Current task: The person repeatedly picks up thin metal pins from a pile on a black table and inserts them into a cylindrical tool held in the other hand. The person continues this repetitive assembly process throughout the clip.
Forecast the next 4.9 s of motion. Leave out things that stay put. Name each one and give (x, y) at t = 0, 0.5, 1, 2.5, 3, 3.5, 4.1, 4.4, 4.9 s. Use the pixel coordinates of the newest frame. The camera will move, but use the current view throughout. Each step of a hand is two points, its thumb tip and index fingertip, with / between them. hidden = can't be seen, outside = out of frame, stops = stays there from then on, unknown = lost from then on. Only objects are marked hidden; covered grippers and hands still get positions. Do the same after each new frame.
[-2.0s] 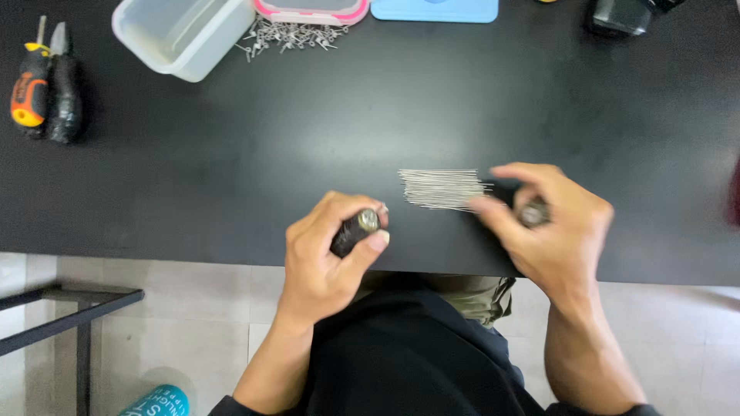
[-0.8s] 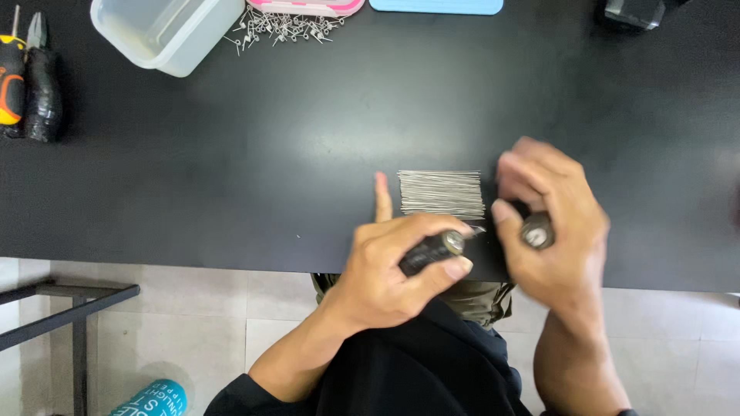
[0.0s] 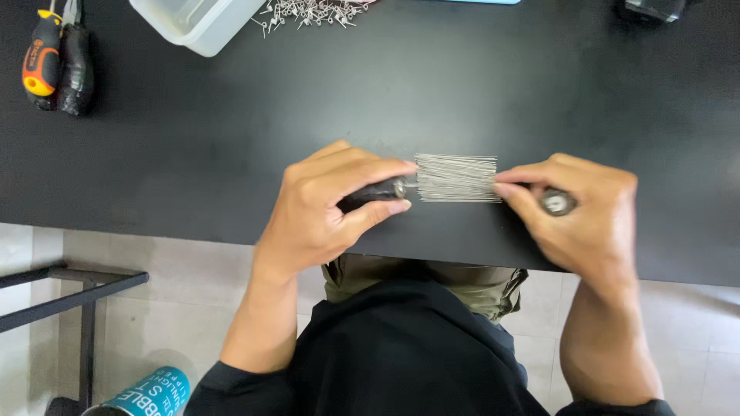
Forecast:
black tool with metal rod tip: (373, 192) (419, 247) (426, 259) (444, 229) (447, 234) (478, 245) (475, 230) (477, 230) (464, 225)
worn gray cylindrical winding tool: (557, 201) (615, 213) (590, 207) (526, 232) (523, 235) (530, 235) (516, 216) stops
thin metal pin: hidden (497, 260) (484, 259) (491, 184) (476, 189) (506, 273) (495, 254) (489, 244) (480, 229)
left hand: (408, 200)/(410, 172) (442, 275)/(483, 230) (447, 288)/(488, 256) (475, 246)/(483, 204) (475, 254)/(484, 208) (482, 260)/(502, 208) (461, 230)/(496, 201) (462, 222)/(510, 187) (465, 243)/(475, 201)
right hand: (497, 179)/(499, 180) (525, 228)/(531, 224) (512, 228)/(517, 222) (510, 246)/(546, 242) (504, 248)/(558, 224) (514, 293)/(546, 201) (565, 193)/(525, 244) (562, 180)/(553, 243) (548, 258)/(504, 160)

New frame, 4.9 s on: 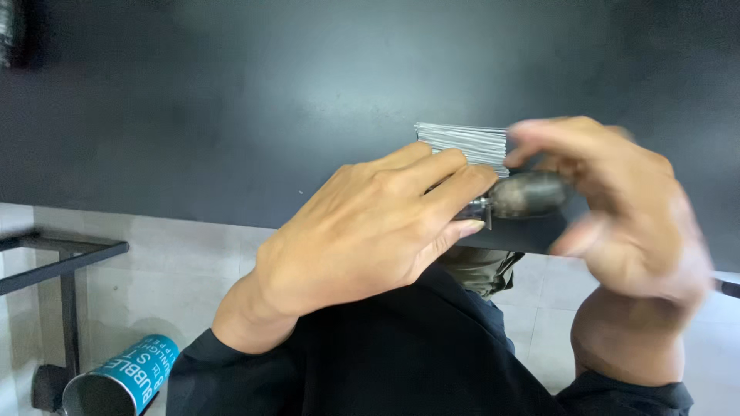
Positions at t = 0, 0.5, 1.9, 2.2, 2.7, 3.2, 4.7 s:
black tool with metal rod tip: (471, 209) (458, 214) (322, 127) (376, 178) (435, 243) (432, 246) (447, 213)
worn gray cylindrical winding tool: (528, 195) (524, 209) (558, 180) (633, 172) (631, 198) (621, 195) (539, 215)
thin metal pin: hidden hidden hidden (514, 153) (500, 247) (496, 244) (505, 162)
left hand: (470, 229)/(485, 182) (472, 255)/(496, 128) (349, 147)/(322, 9) (418, 201)/(435, 147) (453, 275)/(519, 215) (453, 273)/(501, 248) (483, 235)/(498, 187)
right hand: (569, 251)/(518, 134) (506, 243)/(519, 185) (498, 152)/(502, 155) (546, 142)/(555, 147) (539, 212)/(542, 201) (530, 209)/(538, 199) (527, 234)/(553, 236)

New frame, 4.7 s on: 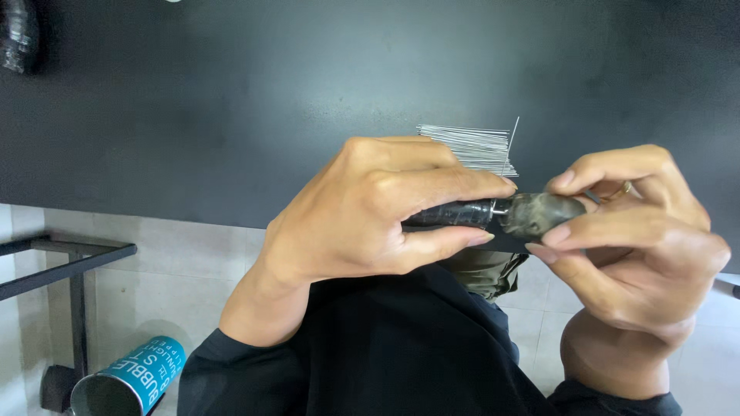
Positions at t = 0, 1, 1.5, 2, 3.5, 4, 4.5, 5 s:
black tool with metal rod tip: (451, 213) (492, 223) (483, 210) (482, 215) (439, 195) (313, 99) (382, 171) (374, 170)
worn gray cylindrical winding tool: (543, 215) (545, 213) (536, 195) (541, 205) (570, 173) (560, 181) (587, 179) (579, 169)
thin metal pin: (509, 162) hidden hidden (501, 226) (474, 193) (355, 36) hidden hidden
left hand: (487, 235)/(502, 186) (494, 229)/(569, 127) (474, 223)/(519, 162) (482, 240)/(524, 145) (454, 215)/(465, 178) (325, 114)/(309, 61) (423, 189)/(436, 142) (411, 190)/(433, 122)
right hand: (531, 235)/(558, 237) (543, 239)/(533, 192) (602, 165)/(525, 167) (528, 234)/(534, 185) (521, 149)/(533, 148) (490, 176)/(511, 143) (519, 149)/(522, 151) (507, 154)/(515, 153)

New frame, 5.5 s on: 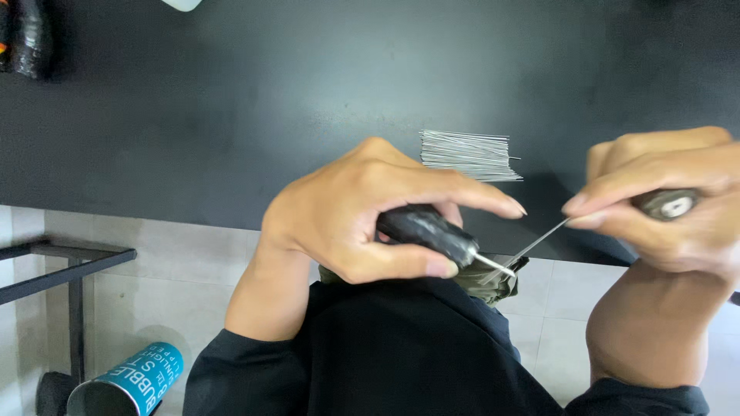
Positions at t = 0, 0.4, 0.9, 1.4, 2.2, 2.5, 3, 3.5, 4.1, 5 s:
black tool with metal rod tip: (428, 232) (441, 237) (440, 240) (439, 240) (448, 202) (453, 204) (481, 219) (486, 212) (491, 207) (482, 199)
worn gray cylindrical winding tool: (666, 203) (633, 194) (628, 193) (619, 194) (552, 210) (530, 206) (542, 217) (539, 195) (541, 193) (539, 189)
thin metal pin: (528, 247) (505, 239) (503, 237) (500, 237) (505, 161) (500, 163) hidden hidden hidden (503, 191)
left hand: (456, 267)/(506, 209) (465, 271)/(518, 217) (467, 274)/(507, 239) (465, 270)/(503, 239) (484, 224)/(503, 173) (484, 228)/(501, 175) (490, 246)/(520, 174) (476, 218)/(512, 179) (486, 199)/(548, 153) (484, 223)/(527, 117)
right hand: (567, 221)/(569, 207) (541, 203)/(545, 191) (537, 204)/(543, 192) (530, 204)/(537, 195) (528, 238)/(582, 194) (515, 224)/(546, 207) (582, 207)/(547, 209) (606, 177)/(525, 151) (584, 166)/(564, 214) (559, 185)/(569, 227)

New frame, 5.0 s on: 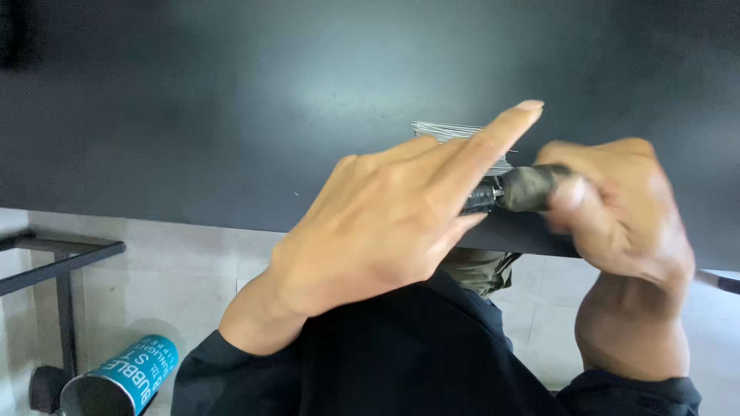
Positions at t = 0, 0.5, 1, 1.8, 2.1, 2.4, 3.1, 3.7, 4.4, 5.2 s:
black tool with metal rod tip: (476, 199) (441, 198) (396, 169) (379, 175) (435, 240) (439, 243) (434, 242) (450, 210) (459, 214) (494, 212)
worn gray cylindrical winding tool: (535, 187) (566, 177) (560, 175) (625, 173) (672, 208) (636, 201) (622, 200) (561, 217) (536, 218) (548, 204)
thin metal pin: (498, 190) (476, 195) (435, 165) hidden hidden hidden hidden hidden hidden hidden
thin metal pin: hidden hidden hidden (513, 155) (528, 251) (503, 244) (498, 240) (508, 165) (490, 167) hidden
left hand: (478, 222)/(524, 113) (466, 218)/(502, 134) (423, 182)/(429, 155) (426, 200)/(450, 141) (462, 270)/(519, 215) (458, 273)/(518, 223) (462, 275)/(502, 243) (489, 230)/(505, 181) (491, 240)/(500, 184) (490, 227)/(562, 126)
right hand: (557, 185)/(565, 226) (512, 154)/(525, 146) (508, 151)/(510, 143) (537, 144)/(544, 147) (567, 221)/(566, 206) (539, 212)/(544, 199) (530, 211)/(533, 198) (542, 244)/(599, 202) (512, 241)/(573, 203) (546, 232)/(531, 179)

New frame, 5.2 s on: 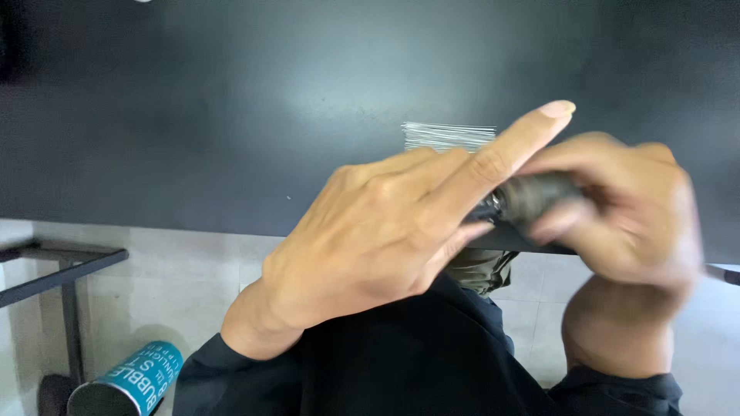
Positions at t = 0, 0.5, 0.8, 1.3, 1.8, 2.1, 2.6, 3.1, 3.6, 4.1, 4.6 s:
black tool with metal rod tip: (482, 208) (468, 203) (471, 205) (474, 207) (437, 198) (421, 188) (270, 101) (367, 173) (426, 247) stops
worn gray cylindrical winding tool: (539, 199) (521, 185) (525, 184) (531, 196) (562, 169) (556, 168) (547, 176) (601, 169) (626, 203) (617, 203) (620, 201)
thin metal pin: hidden hidden hidden (492, 198) (474, 197) (458, 182) hidden hidden hidden hidden hidden
thin metal pin: hidden hidden hidden hidden hidden hidden hidden (498, 152) (495, 248) (493, 245) (491, 241)
left hand: (480, 224)/(545, 120) (459, 220)/(488, 169) (455, 202)/(499, 166) (478, 237)/(524, 121) (462, 223)/(485, 148) (440, 198)/(450, 169) (296, 113)/outside (412, 196)/(430, 141) (449, 281)/(510, 221) (454, 281)/(497, 249) (455, 279)/(495, 237)
right hand: (536, 227)/(522, 174) (585, 153)/(504, 167) (580, 143)/(549, 223) (549, 202)/(542, 220) (508, 148)/(525, 140) (504, 145)/(516, 144) (476, 172)/(491, 143) (522, 145)/(525, 148) (532, 210)/(533, 205) (525, 209)/(528, 198) (522, 203)/(531, 196)

